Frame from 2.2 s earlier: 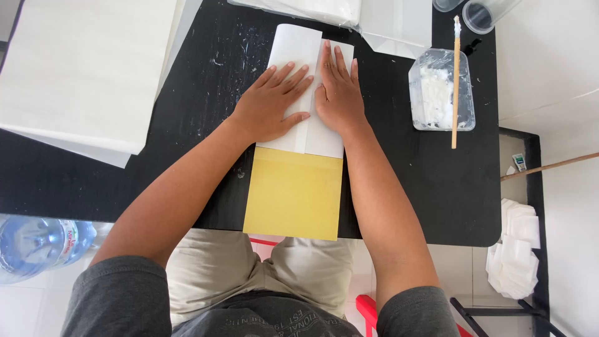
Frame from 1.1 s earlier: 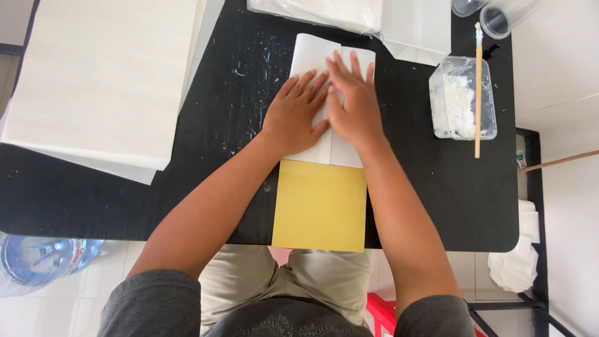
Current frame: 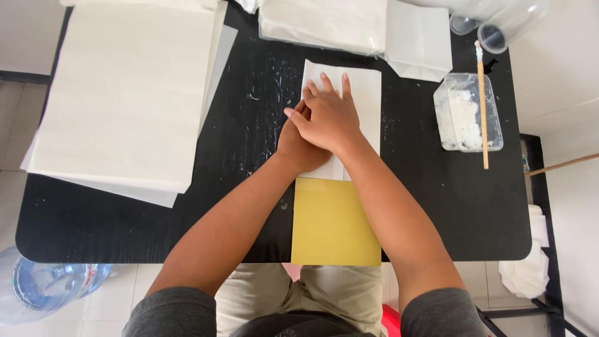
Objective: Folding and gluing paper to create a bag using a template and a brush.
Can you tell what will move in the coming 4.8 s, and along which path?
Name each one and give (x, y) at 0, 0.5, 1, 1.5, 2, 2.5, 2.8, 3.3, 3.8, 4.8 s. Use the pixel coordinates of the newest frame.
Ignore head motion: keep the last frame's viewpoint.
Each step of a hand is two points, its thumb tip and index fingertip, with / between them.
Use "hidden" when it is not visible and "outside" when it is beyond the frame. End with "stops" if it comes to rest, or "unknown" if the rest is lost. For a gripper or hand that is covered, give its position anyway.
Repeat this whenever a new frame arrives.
white paper sheet with folds: (340, 122) (339, 121) (354, 125) (365, 126) stops
left hand: (344, 134)/(328, 121) (347, 136)/(340, 98) (360, 140)/(349, 104) (370, 137)/(359, 109) (346, 299)/(354, 277) (329, 298)/(335, 289) (295, 276)/(294, 272) (313, 222)/(312, 216) (319, 206)/(318, 205) (362, 284)/(367, 267)
right hand: (288, 111)/(305, 93) (306, 88)/(312, 58) (380, 147)/(387, 118) (365, 154)/(364, 133) (367, 153)/(364, 132) (375, 155)/(369, 133) (369, 155)/(365, 134) (363, 164)/(357, 142) (372, 142)/(367, 122) (359, 151)/(357, 128)

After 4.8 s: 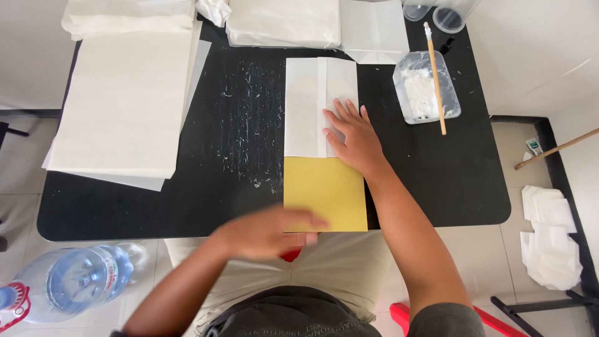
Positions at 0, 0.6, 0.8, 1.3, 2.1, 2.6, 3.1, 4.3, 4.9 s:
left hand: (317, 237)/(328, 227) (312, 106)/(300, 79) (309, 143)/(299, 114) (318, 103)/(302, 77) (308, 99)/(294, 75) (317, 182)/(308, 146) (308, 133)/(302, 111) (311, 91)/(294, 65) (331, 146)/(303, 139)
right hand: (326, 132)/(322, 113) (326, 131)/(322, 113) (325, 130)/(322, 113) (326, 131)/(323, 112) (317, 99)/(319, 81) (326, 92)/(317, 77) (312, 101)/(322, 74) (313, 100)/(322, 76) (324, 93)/(325, 73)

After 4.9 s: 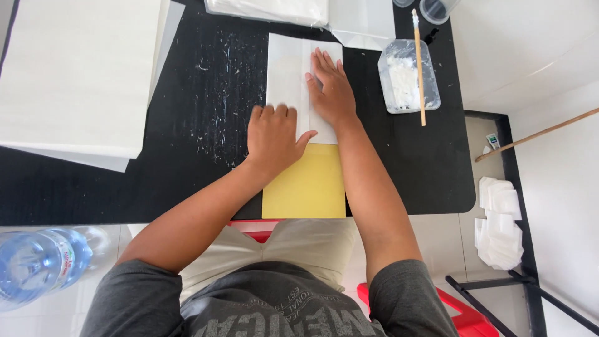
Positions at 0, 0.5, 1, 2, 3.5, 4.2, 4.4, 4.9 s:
white paper sheet with folds: (304, 90) (304, 90) (306, 90) (286, 86) stops
wooden-handled glue brush: (419, 66) (419, 66) (419, 66) (419, 66) (462, 56) (510, 78) (500, 69) (482, 61)
left hand: (315, 131)/(286, 122) (280, 113)/(282, 66) (303, 136)/(273, 119) (322, 137)/(312, 101) (319, 119)/(315, 127) (321, 127)/(302, 135) (320, 128)/(314, 128) (314, 127)/(316, 107)
right hand: (310, 75)/(311, 53) (314, 72)/(313, 53) (313, 71)/(331, 40) (319, 76)/(325, 43) (463, 61)/(459, 42) (500, 73)/(490, 68) (489, 63)/(482, 63) (455, 54)/(466, 55)

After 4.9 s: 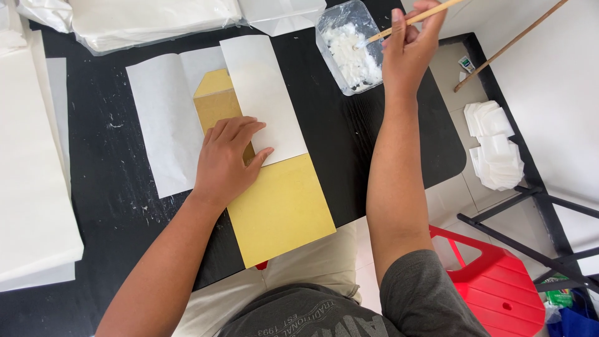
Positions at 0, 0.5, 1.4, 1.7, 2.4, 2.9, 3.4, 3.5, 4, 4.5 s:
wooden-handled glue brush: (432, 11) (429, 9) (420, 27) (319, 53) (215, 94) (219, 91) (220, 99) (220, 100) (217, 101) (208, 103)
left hand: (269, 149)/(262, 126) (269, 151)/(242, 114) (270, 150)/(250, 112) (271, 150)/(252, 112) (257, 154)/(239, 136) (253, 158)/(235, 136) (250, 156)/(235, 140) (253, 157)/(237, 143) (261, 157)/(238, 143) (265, 151)/(248, 142)
right hand: (399, 12)/(411, 9) (400, 11)/(405, 14) (397, 19)/(404, 8) (265, 73)/(273, 48) (172, 144)/(155, 123) (180, 138)/(167, 114) (184, 147)/(169, 126) (182, 149)/(167, 128) (181, 153)/(163, 133) (181, 162)/(160, 143)

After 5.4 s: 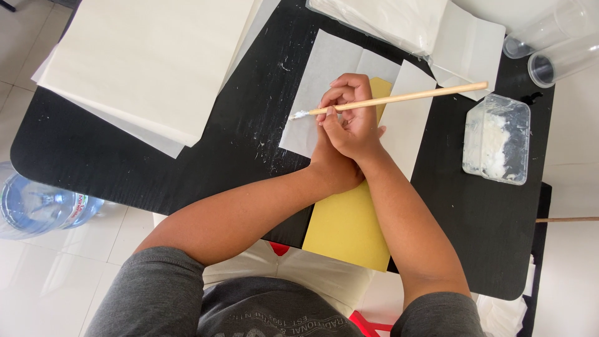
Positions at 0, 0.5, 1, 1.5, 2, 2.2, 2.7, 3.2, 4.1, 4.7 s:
wooden-handled glue brush: (388, 99) (394, 102) (398, 72) (381, 61) (394, 66) (366, 71) (361, 76) (400, 71) (398, 88) (396, 76)
left hand: (374, 171)/(358, 143) (383, 168)/(362, 140) (373, 162)/(383, 125) (370, 162)/(383, 130) (372, 164)/(384, 129) (371, 161)/(383, 129) (371, 163)/(382, 129) (374, 165)/(373, 130) stops
right hand: (328, 108)/(335, 86) (332, 109)/(339, 85) (338, 85)/(343, 71) (327, 80)/(333, 72) (334, 81)/(340, 73) (319, 96)/(321, 85) (310, 108)/(310, 97) (335, 86)/(344, 71) (336, 85)/(340, 70) (338, 92)/(341, 77)

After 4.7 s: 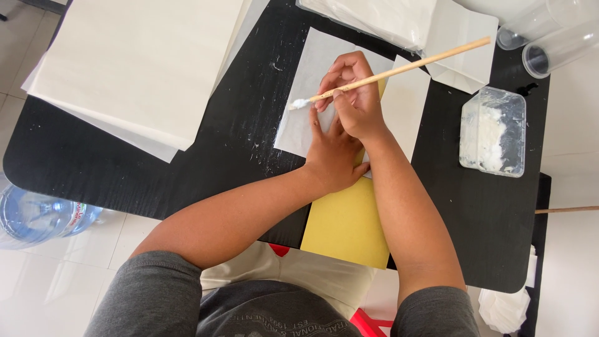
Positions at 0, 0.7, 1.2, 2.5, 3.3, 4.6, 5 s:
wooden-handled glue brush: (389, 72) (377, 71) (375, 69) (387, 59) (382, 77) (543, 105) (541, 104)
left hand: (371, 163)/(371, 126) (371, 161)/(360, 134) (372, 162)/(362, 131) (372, 161)/(369, 124) (372, 163)/(369, 125) (373, 163)/(379, 123) (374, 163)/(380, 123)
right hand: (332, 90)/(333, 75) (322, 100)/(319, 92) (320, 100)/(318, 98) (332, 69)/(335, 61) (330, 75)/(328, 72) (553, 101)/(543, 107) (552, 100)/(539, 105)

